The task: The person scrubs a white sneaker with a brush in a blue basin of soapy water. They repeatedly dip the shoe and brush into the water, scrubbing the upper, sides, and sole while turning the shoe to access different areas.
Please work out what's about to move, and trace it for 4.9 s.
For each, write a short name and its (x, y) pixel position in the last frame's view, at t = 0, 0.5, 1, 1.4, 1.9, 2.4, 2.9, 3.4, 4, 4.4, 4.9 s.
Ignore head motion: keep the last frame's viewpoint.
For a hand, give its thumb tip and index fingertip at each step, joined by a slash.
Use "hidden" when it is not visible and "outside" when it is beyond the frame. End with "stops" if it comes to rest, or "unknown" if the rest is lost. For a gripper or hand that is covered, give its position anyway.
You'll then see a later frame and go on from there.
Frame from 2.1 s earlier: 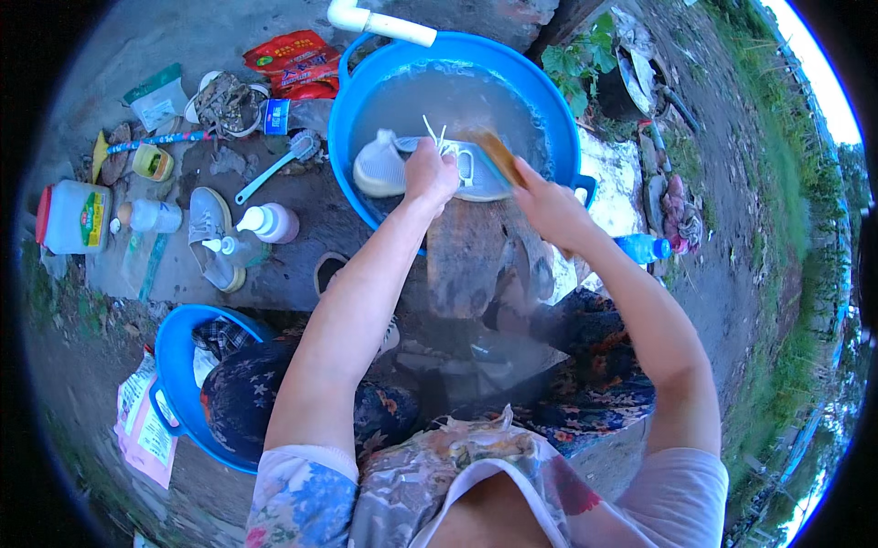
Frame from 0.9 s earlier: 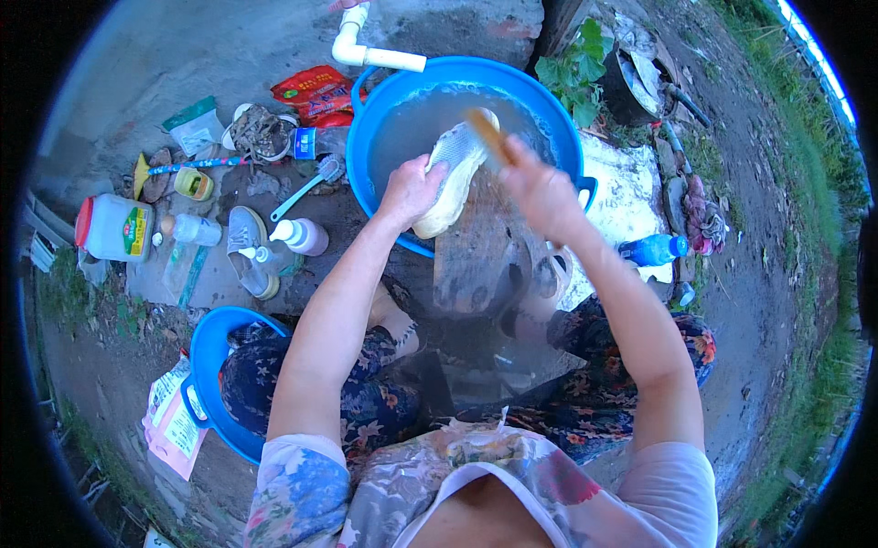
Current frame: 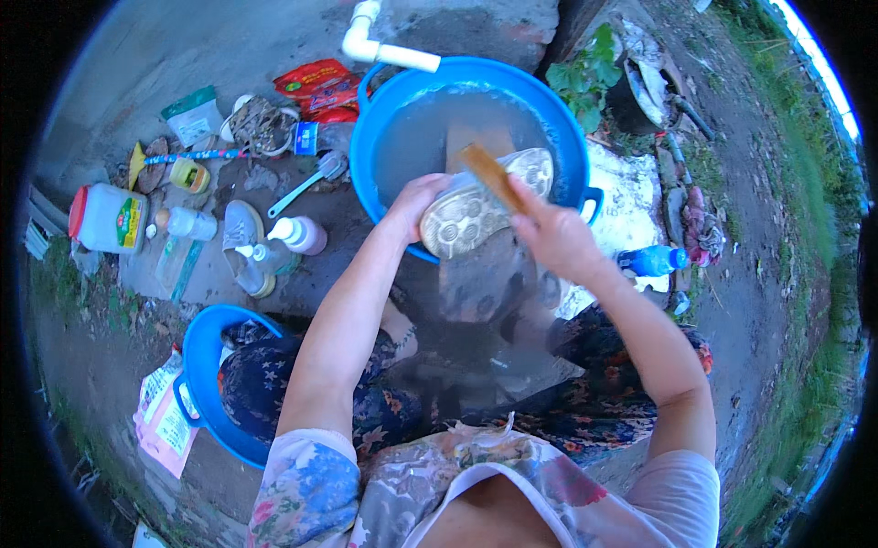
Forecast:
white sneaker: (484, 205) (482, 187) (483, 191) (467, 187) (475, 185) (483, 173) (481, 178) (484, 186) (439, 187) (503, 167) (483, 184)
wooden scrub brush: (499, 184) (530, 168) (515, 161) (498, 175) (509, 180) (484, 197) (498, 166) (513, 159) (403, 189) (337, 245) (229, 328)
left hand: (448, 174)/(455, 175) (456, 189)/(446, 163) (470, 235)/(444, 184) (455, 222)/(424, 181) (466, 225)/(429, 166) (466, 220)/(432, 166) (475, 212)/(451, 164) (477, 183)/(468, 174) (462, 161)/(479, 147) (479, 170)/(491, 142) (468, 183)/(457, 168)
right hand: (514, 220)/(516, 174) (531, 189)/(540, 165) (519, 171)/(523, 150) (514, 187)/(517, 156) (512, 209)/(518, 172) (499, 233)/(502, 191) (506, 187)/(511, 162) (529, 194)/(532, 161) (418, 270)/(416, 214) (365, 310)/(375, 266) (294, 342)/(295, 311)

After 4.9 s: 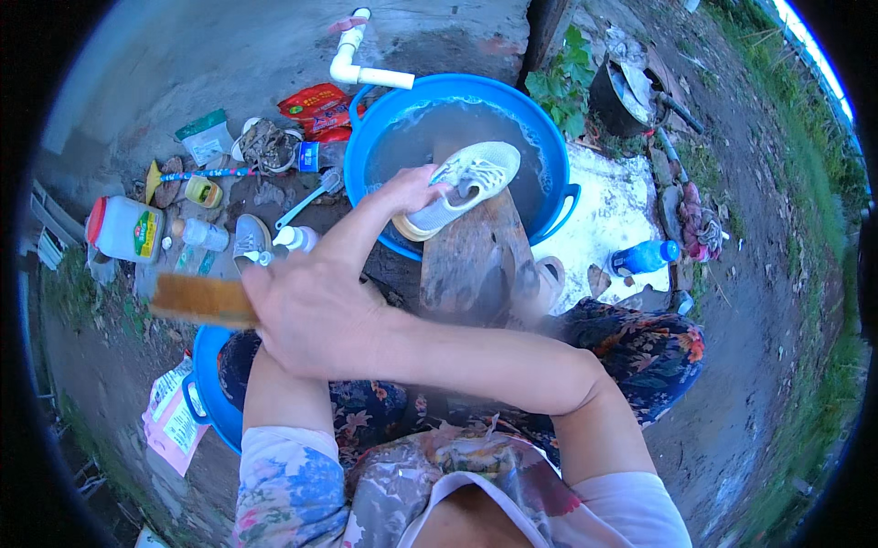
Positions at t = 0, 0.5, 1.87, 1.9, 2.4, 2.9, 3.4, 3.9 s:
white sneaker: (461, 189) (442, 185) (442, 185) (440, 186) (449, 199) (447, 201) (430, 209) (434, 208)
wooden scrub brush: (219, 301) (206, 381) (513, 155) (505, 157) (467, 163) (465, 149) (441, 187) (446, 157)
left hand: (446, 188)/(437, 176) (448, 190)/(440, 189) (446, 177)/(439, 172) (451, 174)/(447, 171) (429, 157)/(449, 153) (418, 150)/(448, 151) (397, 157)/(431, 158) (401, 160)/(431, 158)
right hand: (272, 317)/(274, 289) (261, 364)/(260, 345) (517, 156)/(519, 151) (512, 160)/(516, 153) (479, 181)/(486, 161) (466, 175)/(476, 152) (451, 194)/(456, 168) (459, 175)/(466, 156)

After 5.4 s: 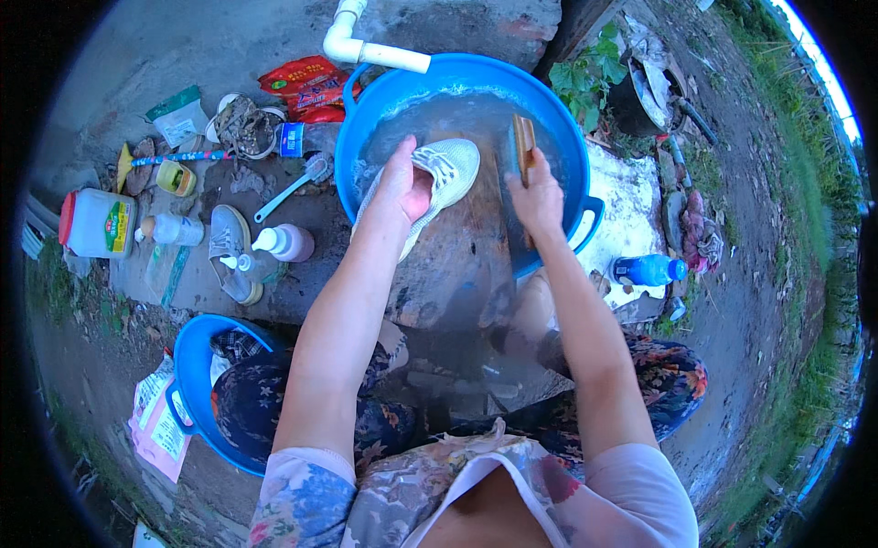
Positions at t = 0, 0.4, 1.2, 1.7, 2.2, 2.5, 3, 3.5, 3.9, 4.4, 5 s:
white sneaker: (434, 189) (431, 185) (426, 188) (417, 193) (430, 188) (409, 193) (424, 187) (407, 165) (413, 177) (398, 175) (401, 175)
wooden scrub brush: (524, 158) (478, 137) (476, 147) (448, 188) (467, 145) (436, 174) (477, 132) (438, 163) (474, 155) (427, 149) (450, 142)
left hand: (415, 142)/(440, 146) (422, 143)/(444, 146) (413, 145)/(442, 146) (394, 147)/(426, 149) (413, 143)/(440, 146) (393, 146)/(427, 148) (405, 145)/(434, 146) (403, 125)/(431, 130) (423, 148)/(455, 145) (405, 148)/(445, 144) (402, 147)/(438, 138)
right hand: (504, 178)/(528, 153) (474, 168)/(483, 145) (475, 174)/(488, 147) (454, 214)/(461, 184) (465, 173)/(475, 146) (450, 195)/(458, 163) (477, 160)/(489, 137) (454, 193)/(466, 159) (469, 191)/(481, 161) (441, 176)/(449, 144) (450, 174)/(462, 144)

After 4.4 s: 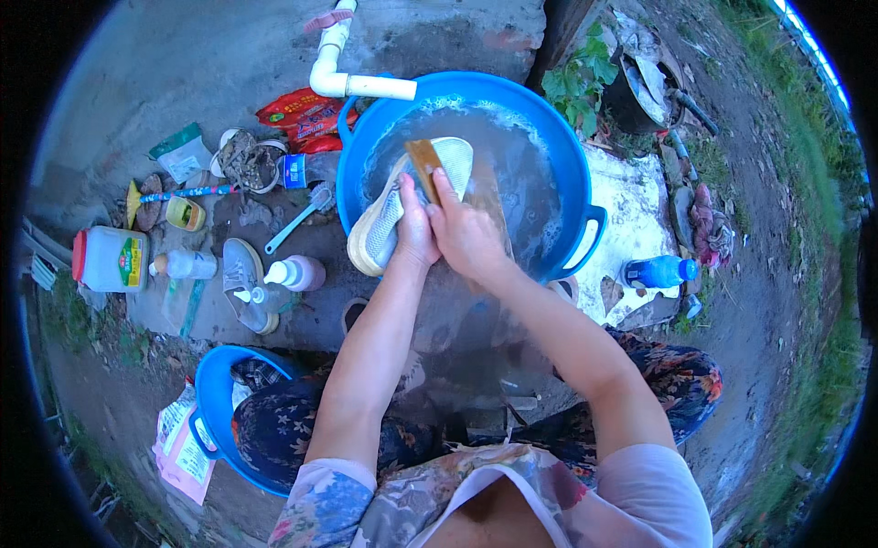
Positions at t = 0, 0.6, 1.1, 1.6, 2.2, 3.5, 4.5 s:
white sneaker: (403, 200) (406, 200) (403, 202) (401, 204) (410, 200) (414, 196) (427, 199)
wooden scrub brush: (429, 173) (451, 164) (435, 170) (421, 174) (460, 157) (453, 176) (474, 162)
left hand: (407, 173)/(447, 165) (404, 172)/(439, 160) (398, 169)/(441, 155) (386, 173)/(437, 157) (380, 173)/(435, 156) (393, 170)/(450, 159) (450, 183)/(464, 176)
right hand: (445, 198)/(450, 165) (453, 196)/(464, 164) (453, 195)/(458, 158) (451, 196)/(452, 161) (463, 193)/(470, 158) (455, 206)/(470, 171) (484, 195)/(488, 163)

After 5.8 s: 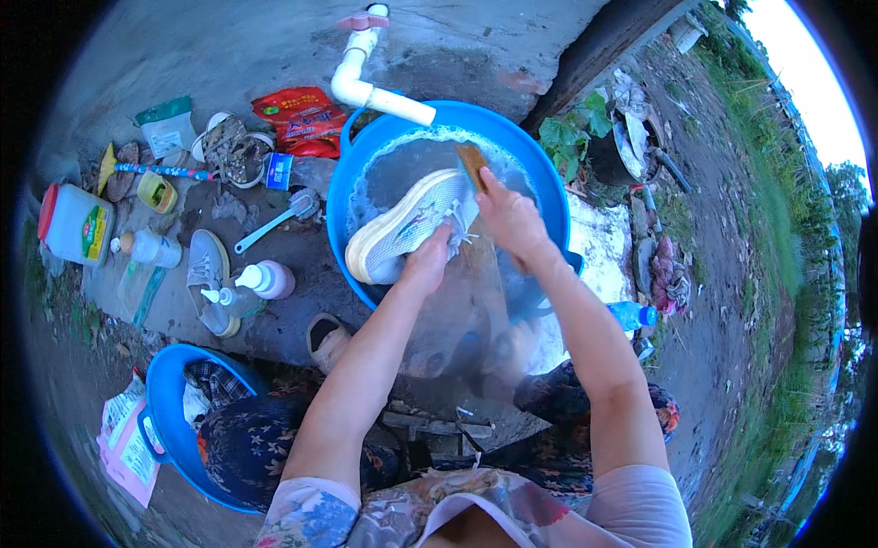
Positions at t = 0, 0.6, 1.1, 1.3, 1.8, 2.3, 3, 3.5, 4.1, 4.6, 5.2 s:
white sneaker: (412, 223) (404, 226) (398, 218) (399, 221) (400, 220) (400, 219) (406, 219) (400, 218) (402, 220) (407, 217) (446, 221)
wooden scrub brush: (476, 171) (433, 193) (462, 173) (442, 188) (417, 222) (464, 177) (493, 202) (427, 203) (421, 227) (457, 203) (523, 210)
left hand: (444, 219)/(451, 213) (434, 221)/(445, 214) (381, 195)/(428, 184) (387, 200)/(428, 185) (383, 202)/(426, 191) (393, 201)/(431, 188) (382, 203)/(427, 192) (389, 203)/(427, 191) (387, 205)/(429, 196) (394, 199)/(435, 187) (463, 199)/(473, 191)
right hand: (471, 203)/(474, 176) (456, 221)/(458, 185) (455, 214)/(462, 181) (446, 224)/(451, 191) (436, 243)/(440, 207) (456, 213)/(465, 180) (486, 225)/(497, 204) (437, 239)/(447, 204) (437, 256)/(439, 220) (452, 239)/(463, 209) (524, 238)/(531, 206)

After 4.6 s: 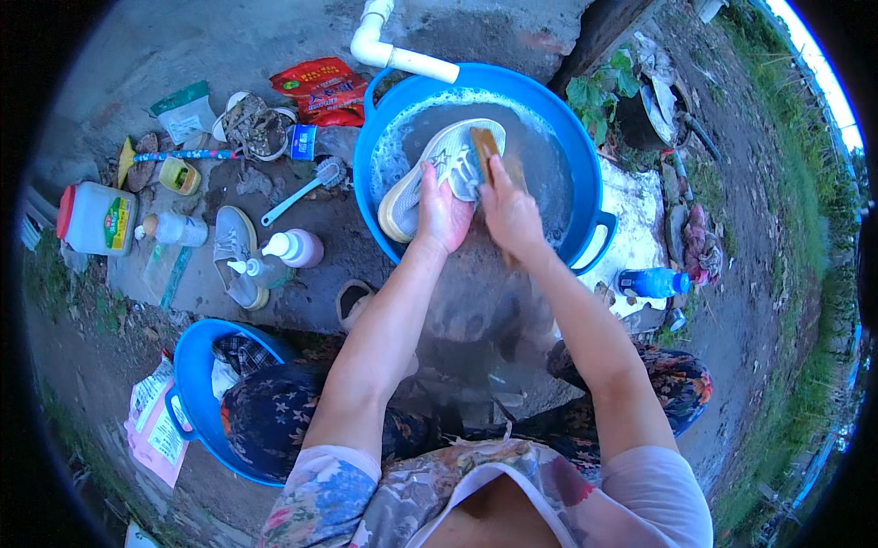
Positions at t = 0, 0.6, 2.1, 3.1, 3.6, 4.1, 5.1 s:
white sneaker: (438, 177) (478, 177) (467, 202) (450, 207) (470, 207) stops
wooden scrub brush: (488, 162) (556, 167) (529, 175) (505, 192) (538, 188) (555, 197) (519, 166)
left hand: (424, 159)/(465, 146) (495, 154)/(504, 148) (498, 200)/(490, 173) (469, 187)/(466, 171) (492, 206)/(501, 169) (498, 213)/(506, 185) (516, 245)/(523, 226)
right hand: (485, 198)/(494, 167) (558, 195)/(563, 164) (520, 180)/(529, 167) (501, 202)/(511, 178) (541, 175)/(528, 173) (550, 179)/(536, 184) (532, 194)/(521, 156)

